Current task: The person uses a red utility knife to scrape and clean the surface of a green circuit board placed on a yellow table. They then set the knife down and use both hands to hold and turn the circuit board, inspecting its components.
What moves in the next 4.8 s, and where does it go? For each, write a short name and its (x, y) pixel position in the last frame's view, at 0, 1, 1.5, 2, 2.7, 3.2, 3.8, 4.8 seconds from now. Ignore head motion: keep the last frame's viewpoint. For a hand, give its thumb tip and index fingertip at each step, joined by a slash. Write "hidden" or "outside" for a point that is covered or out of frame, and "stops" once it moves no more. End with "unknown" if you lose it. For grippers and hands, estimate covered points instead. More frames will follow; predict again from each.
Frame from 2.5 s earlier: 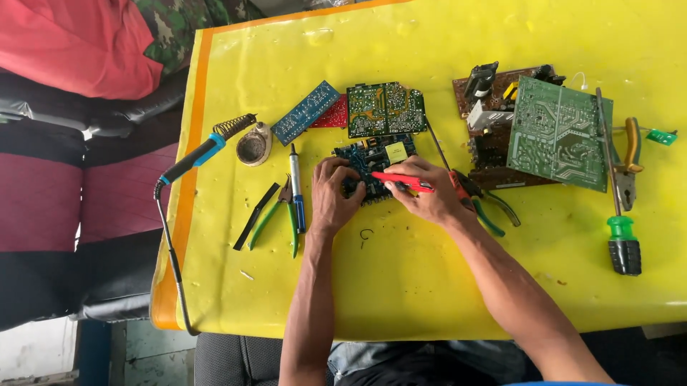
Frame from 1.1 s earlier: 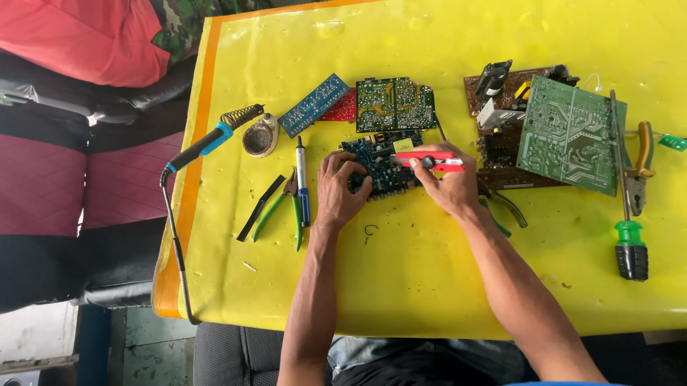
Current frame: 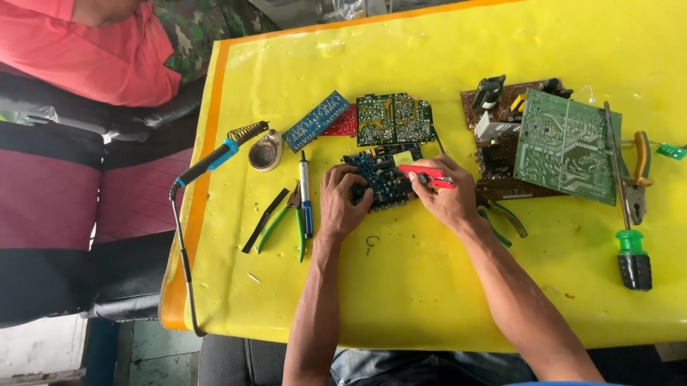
red utility knife: (425, 174) (422, 175) (412, 181) (409, 182) (398, 177) (390, 177) (394, 173) (499, 150)
left hand: (371, 192)/(364, 185) (371, 193)/(364, 187) (371, 192)/(364, 185) (371, 192)/(363, 183) (356, 183)/(353, 177) (359, 185)/(354, 174) (360, 184)/(358, 173) (368, 181)/(359, 173)
right hand: (414, 176)/(414, 163) (411, 175)/(411, 162) (401, 181)/(401, 170) (395, 182)/(394, 169) (385, 179)/(385, 166) (378, 180)/(375, 168) (381, 173)/(379, 160) (487, 154)/(487, 142)

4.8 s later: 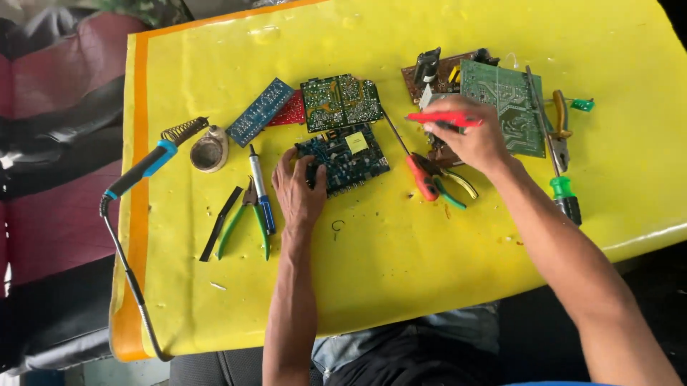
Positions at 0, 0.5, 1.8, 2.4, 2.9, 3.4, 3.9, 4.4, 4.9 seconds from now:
red utility knife: (442, 118) (425, 157) (429, 156) (406, 141) stops
red-handled screwdriver: (409, 155) (409, 155) (400, 155) (395, 152) (396, 152) (395, 153) (395, 152) (390, 140) (390, 140)
pliers with green and olive handles: (442, 178) (442, 178) (442, 178) (428, 165) (427, 166) (439, 163) (427, 160) (424, 154) (424, 154)
left hand: (322, 167)/(312, 160) (321, 170)/(313, 161) (411, 200)/(416, 199) (409, 199)/(402, 181) (409, 199)/(407, 181) (410, 200)/(408, 181) (413, 201)/(408, 180) (343, 181)/(316, 164) (326, 178)/(303, 162)
right hand: (432, 125)/(430, 113) (431, 138)/(410, 150) (435, 149)/(413, 149) (439, 178)/(432, 166) (425, 187)/(439, 173) (437, 184)/(454, 170) (426, 194)/(437, 176) (386, 181)/(387, 161) (360, 167)/(366, 150)

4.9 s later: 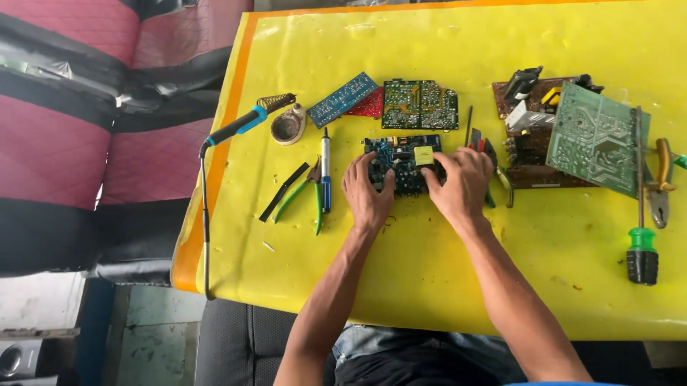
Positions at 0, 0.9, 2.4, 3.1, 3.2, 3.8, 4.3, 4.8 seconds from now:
left hand: (392, 173)/(374, 154) (370, 169)/(364, 156) (373, 156)/(379, 159) (386, 153)/(374, 147) (384, 154)/(375, 146) (383, 153)/(369, 154) (387, 150)/(360, 143) (388, 149)/(362, 143)
right hand: (427, 171)/(437, 156) (429, 170)/(444, 141) (443, 140)/(451, 120) (430, 140)/(448, 112) (432, 137)/(449, 111) (448, 153)/(447, 122) (454, 145)/(453, 119) (455, 135)/(450, 114)

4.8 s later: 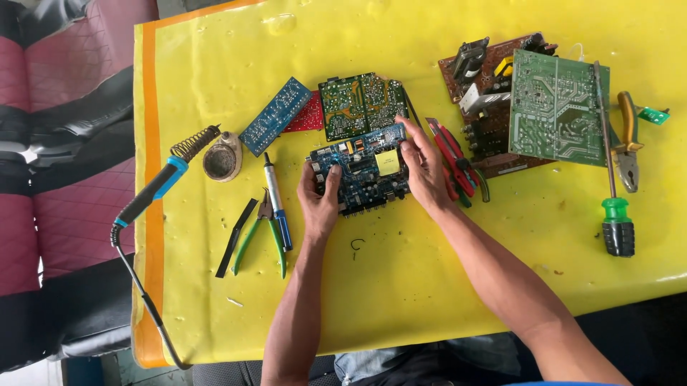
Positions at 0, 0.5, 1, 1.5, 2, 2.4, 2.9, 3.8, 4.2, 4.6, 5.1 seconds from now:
blue-green circuit board with yellow transformer: (360, 169) (360, 167) (360, 166) (359, 165) (359, 159) stops
left hand: (339, 168)/(311, 161) (342, 168)/(314, 166) (340, 162)/(309, 159) (337, 162)/(309, 159) (335, 163)/(318, 152) (342, 174)/(322, 154) (348, 180)/(321, 150) (356, 174)/(318, 152) (355, 168)/(315, 152) (355, 170)/(315, 152) (347, 173)/(319, 152)
right hand: (408, 141)/(398, 116) (404, 142)/(398, 119) (404, 139)/(396, 118) (404, 152)/(399, 122) (399, 151)/(397, 117) (403, 144)/(404, 110) (381, 160)/(400, 107) (373, 159)/(402, 109) (372, 159)/(402, 111) (382, 163)/(400, 111) (390, 162)/(401, 113)

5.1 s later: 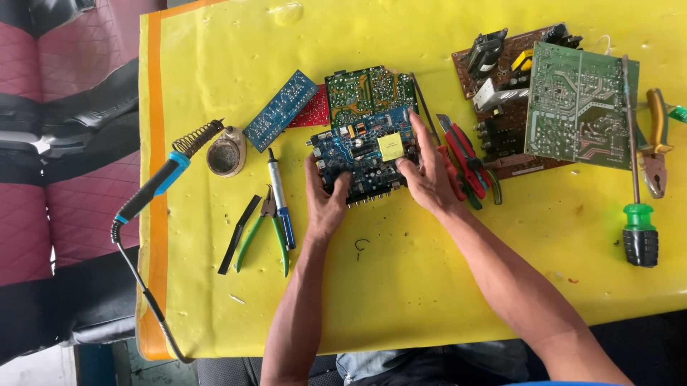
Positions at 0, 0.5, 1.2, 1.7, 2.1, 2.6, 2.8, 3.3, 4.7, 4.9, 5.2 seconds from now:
left hand: (352, 174)/(324, 151) (342, 170)/(322, 151) (353, 167)/(314, 157) (356, 175)/(328, 152) (352, 176)/(345, 162) (362, 167)/(326, 169) (350, 172)/(328, 168) (342, 151)/(319, 145) (359, 171)/(311, 160) stops
right hand: (396, 164)/(410, 112) (389, 167)/(408, 111) (376, 164)/(410, 110) (381, 163)/(416, 119) (384, 160)/(415, 124) (381, 152)/(411, 138) (398, 138)/(409, 145) (413, 133)/(405, 143) (396, 157)/(396, 135) (383, 169)/(406, 115) (368, 174)/(409, 110)

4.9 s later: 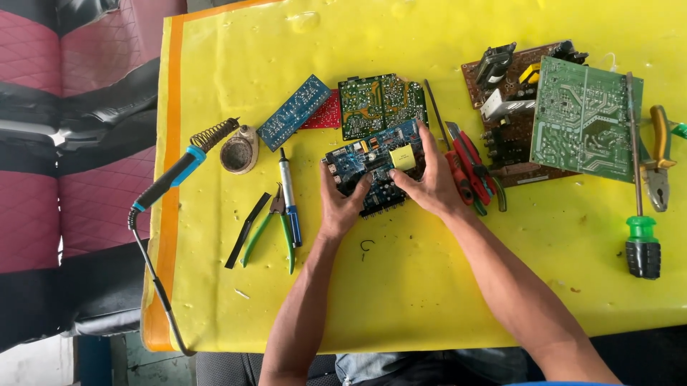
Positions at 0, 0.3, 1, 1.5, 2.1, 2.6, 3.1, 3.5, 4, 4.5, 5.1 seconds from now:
left hand: (371, 177)/(320, 163) (372, 177)/(320, 162) (368, 173)/(322, 161) (363, 172)/(322, 161) (364, 172)/(336, 159) (362, 178)/(354, 175) (344, 174)/(352, 175) (344, 174)/(352, 171) (348, 178)/(330, 167) (353, 179)/(339, 169) (355, 175)/(346, 164)
right hand: (392, 172)/(416, 121) (378, 176)/(419, 116) (378, 174)/(421, 116) (383, 171)/(421, 117) (401, 157)/(421, 137) (407, 153)/(412, 148) (425, 142)/(416, 159) (430, 142)/(418, 159) (431, 146)/(419, 157) (428, 148)/(418, 146) (414, 156)/(413, 124)

